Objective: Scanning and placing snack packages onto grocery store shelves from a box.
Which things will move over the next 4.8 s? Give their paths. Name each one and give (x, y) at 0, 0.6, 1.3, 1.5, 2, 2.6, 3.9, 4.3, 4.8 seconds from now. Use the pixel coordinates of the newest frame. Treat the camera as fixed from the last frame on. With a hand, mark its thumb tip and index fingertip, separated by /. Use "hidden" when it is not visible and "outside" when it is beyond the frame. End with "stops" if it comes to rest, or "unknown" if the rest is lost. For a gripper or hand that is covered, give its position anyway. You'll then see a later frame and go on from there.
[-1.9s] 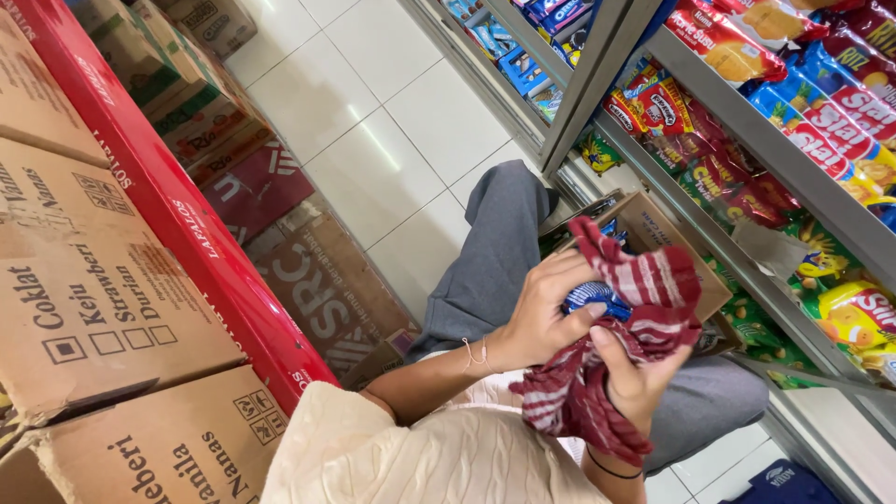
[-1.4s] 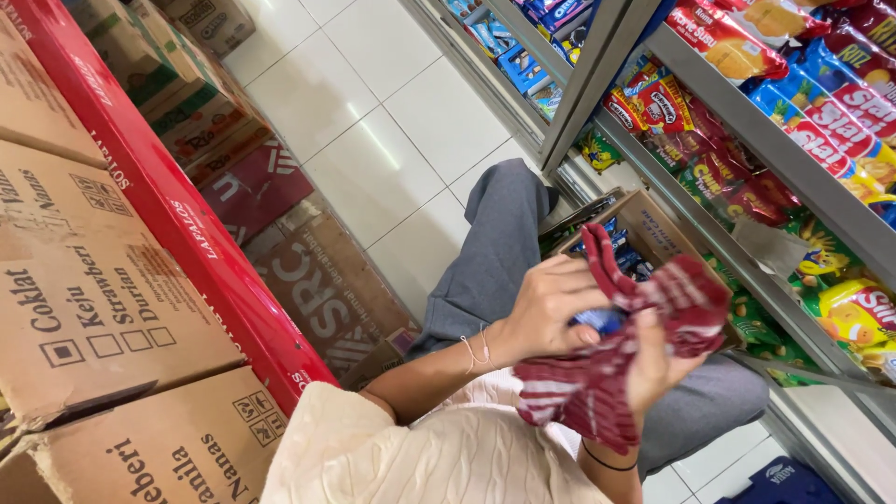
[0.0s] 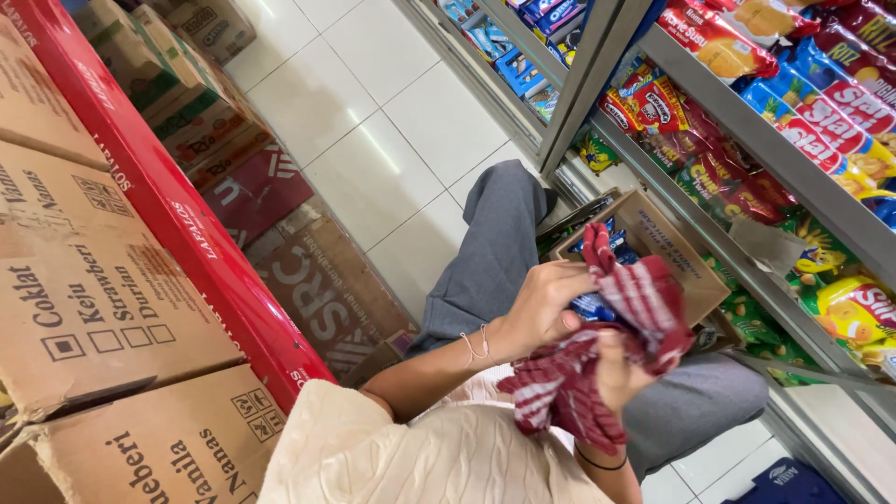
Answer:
red striped cloth: (609, 336) (621, 355) (628, 356) (630, 357) (619, 329) (650, 320) (799, 311) (854, 146) (816, 146)
blue Oreo pack: (594, 307) (592, 320) (593, 324) (594, 323) (613, 314) (622, 313) (679, 298) (688, 287) (684, 287)
left hand: (576, 328)/(610, 288) (600, 351)/(604, 301) (606, 361)/(607, 312) (608, 357)/(610, 311) (595, 311)/(605, 258) (620, 348)/(619, 285) (691, 327)/(704, 289) (705, 297)/(714, 274) (701, 290)/(708, 276)
right hand: (619, 326)/(656, 299) (660, 318)/(695, 319) (687, 313)/(696, 304) (689, 313)/(689, 301) (595, 323)/(661, 303) (632, 342)/(678, 309) (845, 256)/(832, 251) (895, 125)/outside outside

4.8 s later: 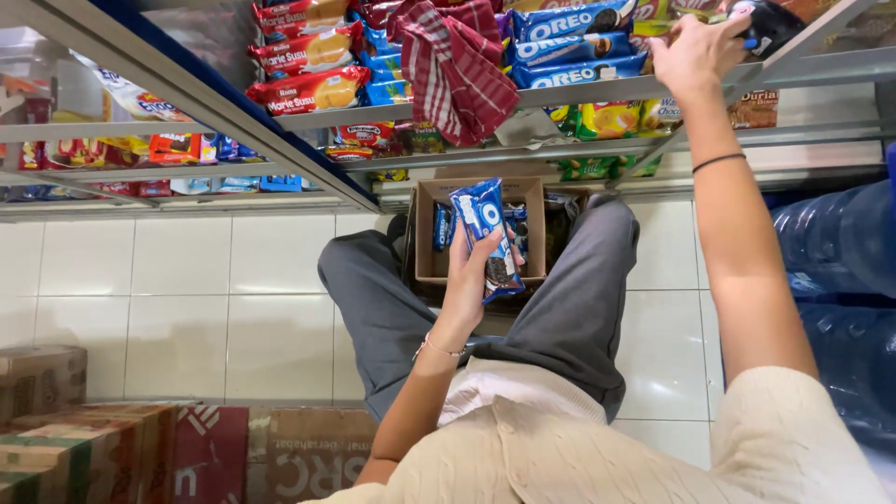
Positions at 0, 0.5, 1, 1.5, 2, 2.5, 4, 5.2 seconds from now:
blue Oreo pack: (487, 238) (460, 246) (367, 307) (396, 287) (421, 292) (342, 290) (342, 300) (333, 302)
black barcode scanner: (763, 25) (636, 158) (521, 279) (442, 314) (460, 309) (434, 335) (460, 345) (464, 358)
left hand: (496, 231)/(493, 215) (454, 245)/(465, 224) (378, 304)/(352, 285) (403, 296)/(356, 270) (431, 313)/(400, 276) (332, 303)/(321, 272) (327, 308)/(327, 279) (317, 319)/(310, 268)

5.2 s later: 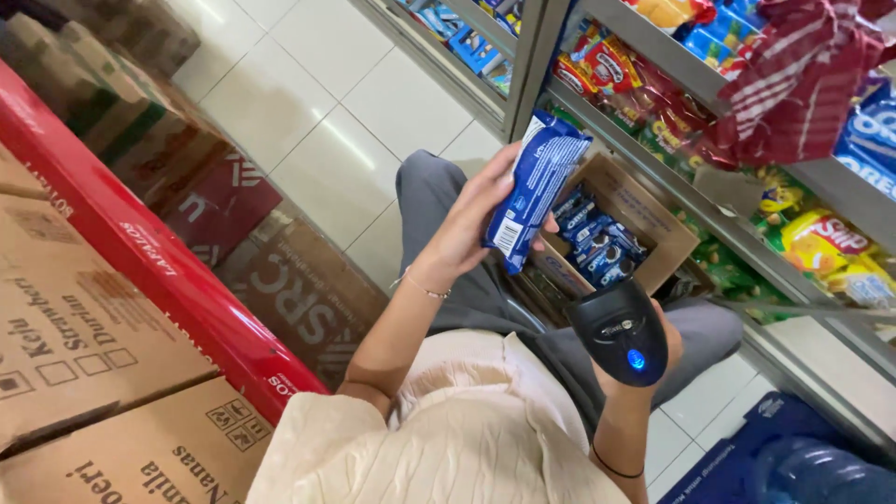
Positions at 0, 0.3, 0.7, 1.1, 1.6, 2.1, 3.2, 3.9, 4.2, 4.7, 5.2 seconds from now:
blue Oreo pack: (535, 189) (531, 189) (525, 165) (518, 157) (525, 186) (551, 211) (574, 237) (578, 232) (573, 228) (586, 239) (575, 219)
black barcode scanner: (620, 332) (609, 345) (570, 351) (561, 349) (617, 307) (639, 302) (632, 334) (639, 338) (627, 335) (615, 344) (627, 388)
left hand: (518, 191)/(537, 144) (504, 172)/(533, 138) (506, 154)/(525, 115) (507, 162)/(512, 108) (525, 201)/(516, 152) (557, 290)/(546, 176) (550, 313)/(571, 196) (576, 314)/(598, 271) (571, 309)/(596, 251) (567, 310)/(612, 256) (559, 291)/(605, 239)
right hand: (593, 313)/(622, 293) (598, 317)/(619, 306) (569, 337)/(590, 318) (562, 339)/(579, 319) (550, 294)/(583, 274) (576, 285)/(599, 277) (577, 317)/(618, 305) (583, 318)/(617, 307) (576, 318)/(614, 308) (592, 342)/(623, 326) (625, 398)/(650, 366)

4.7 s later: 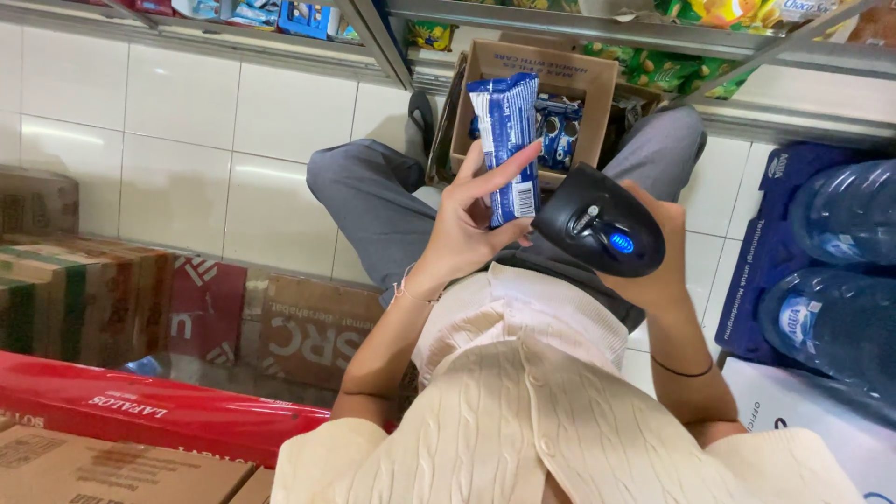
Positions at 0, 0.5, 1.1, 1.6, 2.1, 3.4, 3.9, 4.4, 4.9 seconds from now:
blue Oreo pack: (507, 150) (485, 138) (469, 134) (514, 133) (562, 145) (530, 142) (538, 121) (616, 104) (597, 116)
black barcode scanner: (599, 224) (632, 261) (573, 283) (557, 276) (556, 261) (612, 201) (823, 61) hidden hidden
left hand: (536, 224)/(540, 149) (517, 213)/(523, 138) (516, 197)/(505, 122) (544, 204)/(545, 129) (569, 236)/(584, 147) (549, 222)/(561, 143) (553, 189)/(567, 114) (614, 178)/(657, 111) (602, 178)/(604, 72)
right hand: (578, 236)/(596, 203) (636, 270)/(639, 228) (577, 288)/(581, 246) (561, 293)/(564, 246) (557, 278)/(571, 238) (577, 233)/(596, 196) (761, 123)/(782, 86) unknown

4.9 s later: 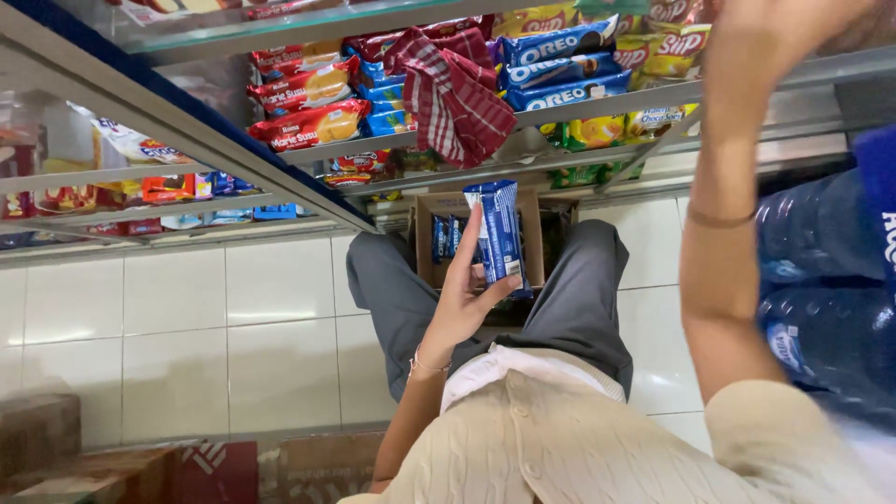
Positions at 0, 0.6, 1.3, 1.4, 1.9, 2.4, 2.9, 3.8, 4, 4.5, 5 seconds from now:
red striped cloth: (451, 92) (451, 92) (451, 92) (451, 92) (451, 92) (451, 92) (451, 92) (483, 155) (472, 140) (453, 138) (453, 138)
blue Oreo pack: (497, 238) (528, 269) (541, 250) (540, 253) (535, 248) (549, 241) (606, 206) (632, 204) (621, 209) (569, 189) (643, 179)
left hand: (519, 280)/(490, 208) (524, 318)/(529, 245) (498, 286)/(474, 269) (498, 288)/(471, 274) (495, 289)/(468, 262) (522, 289)/(498, 255) (508, 219)/(491, 174) (464, 170)/(464, 158) (474, 168)/(476, 132) (511, 177)/(511, 150) (556, 120)/(572, 62)

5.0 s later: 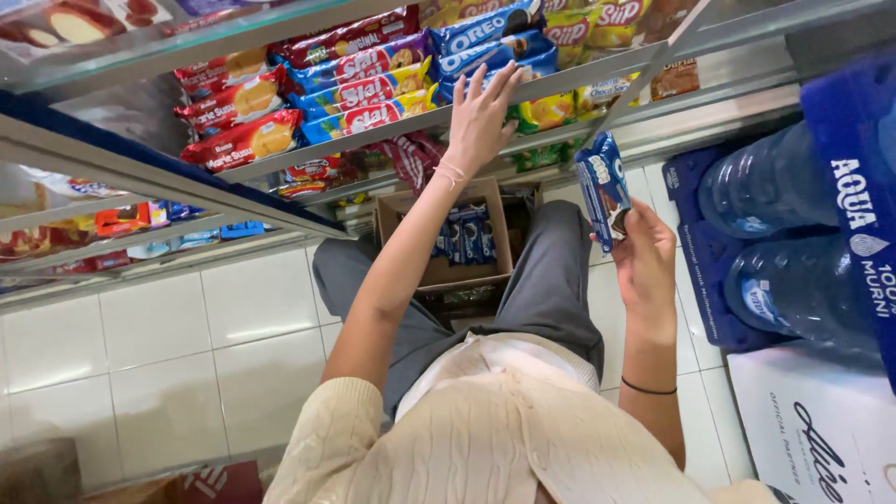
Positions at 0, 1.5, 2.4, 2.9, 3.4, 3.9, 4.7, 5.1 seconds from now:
blue Oreo pack: (603, 190) (480, 9) hidden hidden hidden hidden hidden hidden
open cardboard box of Oreo packs: (445, 235) (445, 235) (445, 235) (443, 216) (458, 228) (466, 234) (464, 275) (464, 275)
blue Oreo pack: (439, 231) (439, 231) (439, 231) (439, 231) (439, 231) (439, 231) (439, 231) (456, 260)
left hand: (515, 129)/(523, 70) (525, 89)/(495, 13) (444, 255)/(431, 244) (457, 276)/(454, 267) (458, 282)/(461, 281) (476, 289)/(472, 284) (471, 277)/(473, 280) (454, 267)/(463, 274)
right hand: (629, 213)/(620, 195) outside (558, 253)/(555, 251) (459, 261)/(470, 266) (472, 278)/(489, 275) (472, 287)/(479, 278) (471, 283)/(475, 275) (466, 272)/(469, 276)

